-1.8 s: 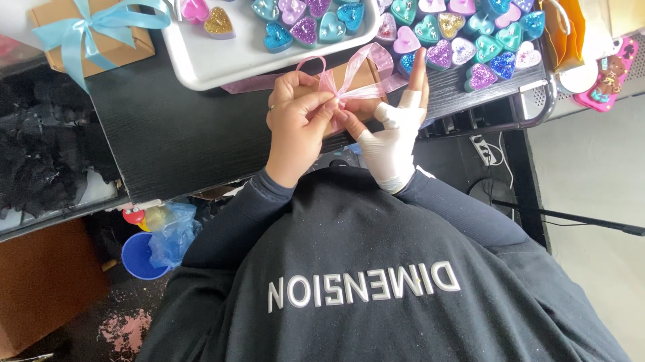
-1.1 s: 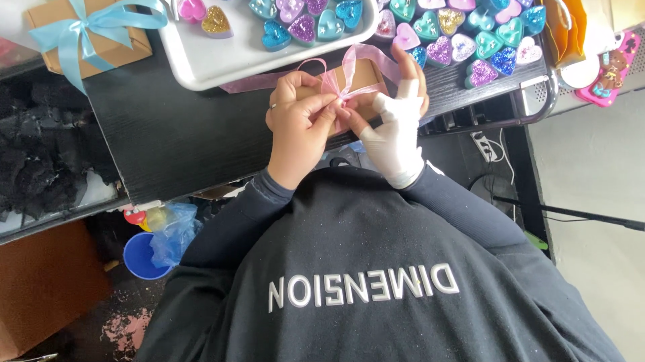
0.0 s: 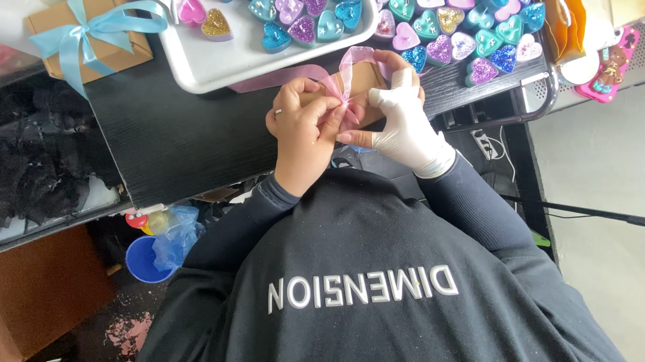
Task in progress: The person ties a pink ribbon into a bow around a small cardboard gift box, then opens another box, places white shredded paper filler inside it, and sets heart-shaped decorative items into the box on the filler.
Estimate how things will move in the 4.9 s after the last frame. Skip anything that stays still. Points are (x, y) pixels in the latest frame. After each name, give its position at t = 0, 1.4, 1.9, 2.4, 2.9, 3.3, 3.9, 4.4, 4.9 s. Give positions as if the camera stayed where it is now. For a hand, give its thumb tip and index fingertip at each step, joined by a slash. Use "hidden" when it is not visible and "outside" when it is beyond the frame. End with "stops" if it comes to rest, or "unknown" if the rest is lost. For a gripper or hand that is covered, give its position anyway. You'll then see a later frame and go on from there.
small brown cardboard gift box: (349, 97) (345, 100) (347, 101) (348, 112) (341, 117) (343, 122) (331, 116) stops
sheer pink ribbon: (344, 100) (346, 103) (349, 106) (345, 112) (338, 113) (339, 119) (324, 113) (324, 110) (331, 110)
left hand: (342, 112)/(337, 106) (337, 112)/(328, 108) (339, 111)/(322, 82) (333, 115)/(356, 88) (313, 100)/(319, 99) (308, 101)/(313, 99) (241, 131)/(260, 108) (325, 118)/(302, 116) (325, 123)/(333, 113)
right hand: (341, 139)/(363, 115) (407, 107)/(413, 88) (400, 137)/(411, 130) (372, 157)/(378, 153) (362, 160)/(374, 153) (366, 174)/(383, 167) (356, 150)/(374, 153) (356, 147)/(374, 147) (352, 151)/(371, 152)

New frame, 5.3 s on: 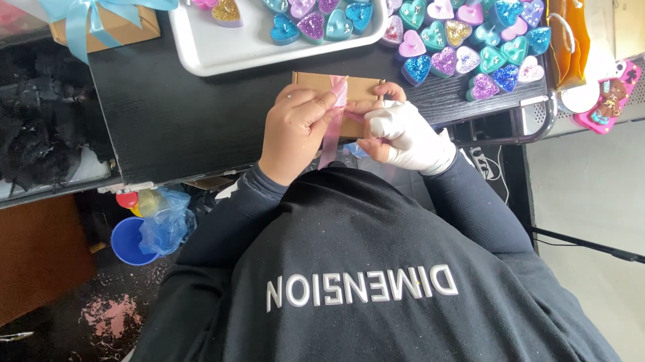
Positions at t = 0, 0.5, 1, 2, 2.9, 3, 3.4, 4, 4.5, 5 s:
sheer pink ribbon: (338, 106) (342, 108) (349, 104) (348, 107) (350, 107) (350, 107) (348, 107) (352, 109) (349, 116) (346, 115)
left hand: (335, 109)/(339, 93) (340, 110)/(340, 95) (341, 110)/(328, 92) (349, 103)/(322, 37) (348, 112)/(344, 58) (349, 111)/(343, 56) (345, 108)/(322, 43) (353, 110)/(333, 41) (342, 109)/(337, 70) (347, 114)/(356, 88)
right hand: (361, 145)/(383, 149) (401, 96)/(403, 108) (370, 28)/(362, 40) (351, 127)/(368, 129) (356, 114)/(366, 83) (357, 116)/(363, 85) (351, 122)/(367, 101) (352, 117)/(364, 89) (359, 120)/(374, 110) (341, 150)/(351, 109)

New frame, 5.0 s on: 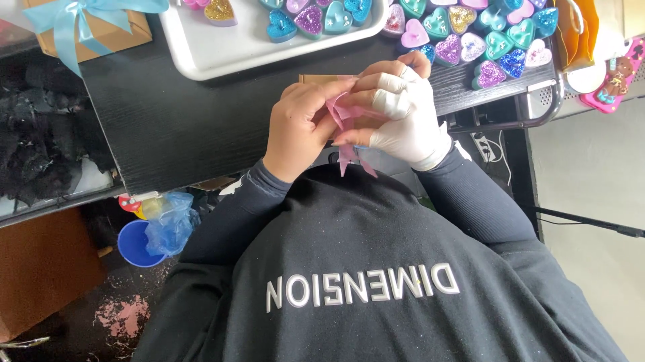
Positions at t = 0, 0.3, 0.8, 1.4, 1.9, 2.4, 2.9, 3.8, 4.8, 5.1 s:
left hand: (343, 109)/(350, 82) (341, 105)/(351, 78) (343, 111)/(338, 98) (344, 109)/(331, 105) (345, 106)/(337, 102) (335, 116)/(335, 73) (343, 110)/(337, 57) (304, 94)/(274, 47) (304, 101)/(281, 61) (302, 107)/(279, 70)
right hand: (337, 146)/(345, 104) (351, 131)/(344, 100) (349, 125)/(351, 104) (356, 114)/(350, 102) (353, 116)/(350, 92) (351, 111)/(355, 98) (346, 114)/(355, 97) (368, 116)/(383, 106) (381, 110)/(396, 106) (388, 103)/(403, 105)

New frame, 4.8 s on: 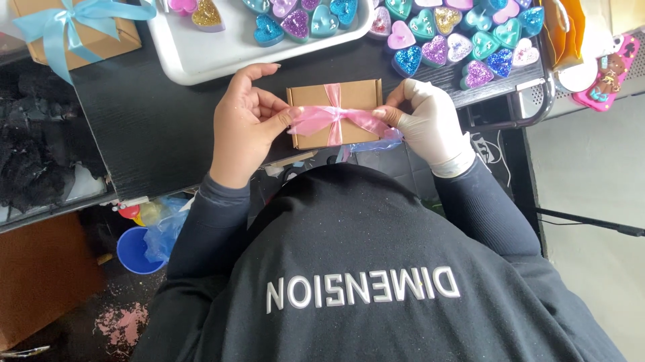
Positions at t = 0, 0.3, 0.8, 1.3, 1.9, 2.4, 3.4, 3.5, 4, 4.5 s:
small brown cardboard gift box: (337, 114) (339, 118) (340, 119) (340, 122) (289, 143) (92, 14) (92, 2) stops
sheer pink ribbon: (338, 115) (340, 119) (341, 120) (340, 124) (288, 149) (74, 7) outside stops
left hand: (299, 107)/(274, 68) (297, 112)/(273, 77) (295, 111)/(268, 81) (327, 143)/(287, 67) (299, 183)/(299, 111) (134, 68)/outside (206, 142)/(179, 118) (224, 151)/(210, 136) (234, 170)/(223, 158) (253, 179)/(257, 179)
right hand: (375, 114)/(390, 109) (382, 107)/(396, 108) (382, 110)/(395, 107) (365, 166)/(375, 85) (349, 184)/(351, 96) (343, 142)/(344, 101) (333, 156)/(336, 161) (332, 149)/(330, 154) (342, 124)/(334, 125) (342, 141)/(343, 136)

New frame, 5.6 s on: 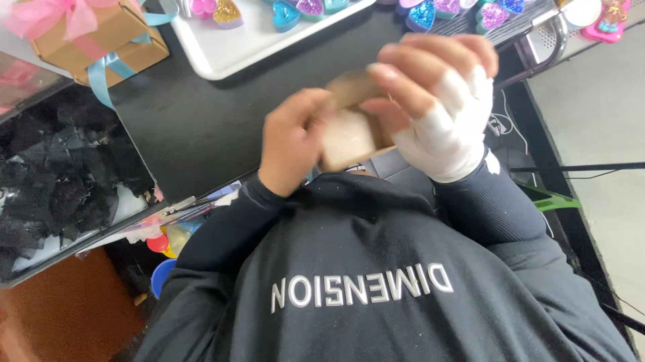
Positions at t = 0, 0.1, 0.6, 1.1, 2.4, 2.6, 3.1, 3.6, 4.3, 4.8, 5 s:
cardboard box with hinged lid: (353, 129) (334, 109) (294, 84) (285, 86) stops
white shredded paper filler: hidden hidden hidden hidden (372, 121) (376, 122) (381, 121) (382, 125) (388, 119) (404, 109) (397, 114)
left hand: (336, 115)/(338, 97) (302, 82)/(293, 77) (267, 70)/(231, 37) (223, 144)/(172, 140) (353, 111)/(354, 123) (375, 115)/(369, 115) (373, 118)/(364, 98) (370, 121)/(364, 102) (385, 111)/(375, 97) (369, 105)/(358, 101) (367, 104)/(353, 96)
right hand: (358, 95)/(376, 71) (393, 109)/(424, 91) (384, 116)/(382, 110) (359, 108)/(359, 105) (379, 113)/(377, 108) (380, 122)/(374, 119) (387, 116)/(382, 121) (391, 116)/(389, 108) (395, 103)/(389, 100) (408, 87)/(398, 89) (413, 104)/(407, 94)

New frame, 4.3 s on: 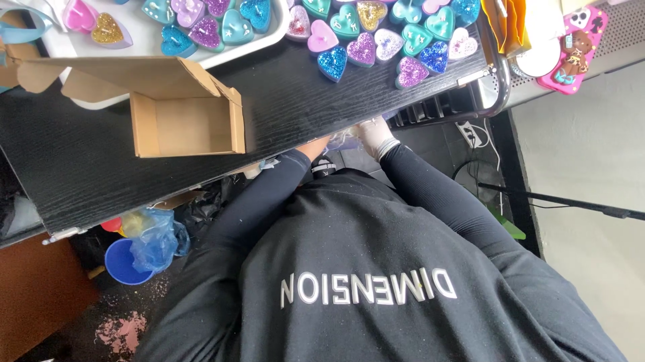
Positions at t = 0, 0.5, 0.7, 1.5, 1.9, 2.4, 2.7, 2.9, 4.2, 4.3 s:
white shredded paper filler: (348, 133) (363, 125) (360, 127) (359, 127) (381, 129) (372, 128) (381, 124) (380, 132) (408, 130) (408, 131)
left hand: (343, 124)/(336, 108) (328, 116)/(321, 110) (328, 114)/(316, 104) (348, 120)/(336, 104) (347, 123)/(337, 104) (314, 148)/(307, 127) (308, 181)/(303, 157) (298, 197)/(294, 171) (350, 135)/(351, 112) (348, 136)/(349, 114)
right hand: (357, 116)/(351, 112) (366, 102)/(358, 103) (376, 118)/(371, 107) (358, 111)/(354, 109) (373, 124)/(374, 112) (367, 109)/(361, 108) (379, 116)/(376, 109) (400, 108)/(385, 106) (404, 121)/(398, 125) (407, 118)/(399, 122)

